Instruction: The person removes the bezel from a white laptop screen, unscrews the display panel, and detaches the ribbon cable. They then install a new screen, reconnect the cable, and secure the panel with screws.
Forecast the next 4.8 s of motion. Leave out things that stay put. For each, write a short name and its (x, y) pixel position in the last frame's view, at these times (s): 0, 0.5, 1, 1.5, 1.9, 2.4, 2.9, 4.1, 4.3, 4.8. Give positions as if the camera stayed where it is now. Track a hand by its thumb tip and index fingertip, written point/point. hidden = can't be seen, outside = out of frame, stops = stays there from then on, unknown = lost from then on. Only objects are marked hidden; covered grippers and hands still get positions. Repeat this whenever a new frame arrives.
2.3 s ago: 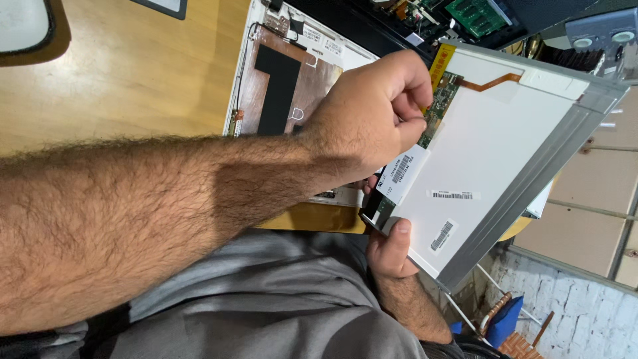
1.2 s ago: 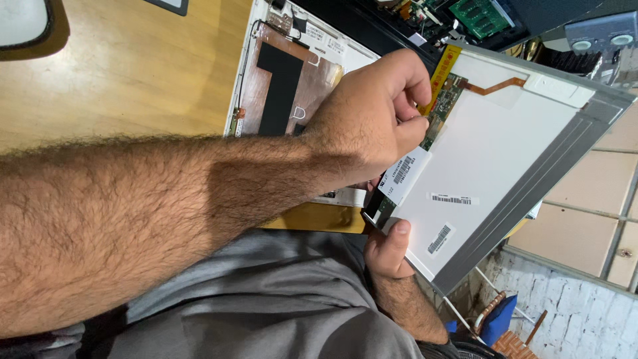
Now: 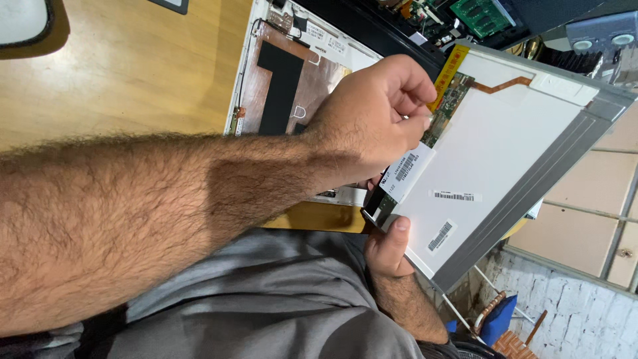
laptop LCD display panel: (493, 162) (491, 164) (490, 161) (492, 164) (483, 165) (473, 166) (460, 164) (382, 167) (367, 180) (357, 141)
left hand: (427, 118)/(430, 102) (425, 115)/(425, 103) (423, 110)/(432, 107) (427, 130)/(422, 98) (427, 126)/(430, 107) (429, 133)/(428, 109) (426, 132)/(428, 101) (352, 5)/(367, 21) (332, 42)/(339, 15) (287, 38)/(309, 16)
right hand: (396, 221)/(376, 182) (386, 216)/(379, 174) (396, 216)/(381, 177) (394, 224)/(387, 180) (403, 225)/(399, 181) (414, 215)/(407, 166) (418, 210)/(398, 169) (391, 175)/(392, 149) (404, 200)/(385, 192) (397, 144)/(425, 116)

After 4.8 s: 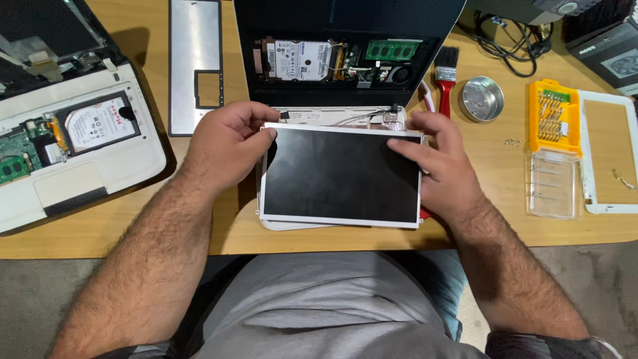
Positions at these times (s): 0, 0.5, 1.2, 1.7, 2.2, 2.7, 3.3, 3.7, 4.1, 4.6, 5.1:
orange-handled screwdriver: (424, 213) (424, 213) (424, 213) (424, 213) (424, 213) (424, 213) (424, 213) (424, 213) (424, 213) (423, 212) (538, 191)
left hand: (267, 132)/(278, 115) (265, 128)/(273, 116) (268, 132)/(269, 119) (275, 141)/(267, 124) (277, 143)/(269, 123) (268, 141)/(266, 125) (254, 137)/(259, 122) (268, 154)/(262, 134) (268, 152)/(267, 122) (280, 152)/(268, 115) (283, 141)/(264, 102)
right hand: (385, 169)/(391, 140) (405, 159)/(405, 147) (402, 168)/(401, 159) (399, 180)/(401, 167) (401, 184)/(399, 167) (398, 200)/(395, 160) (398, 201)/(400, 141) (396, 196)/(397, 142) (395, 193)/(396, 147) (429, 223)/(419, 204) (521, 189)/(538, 185)

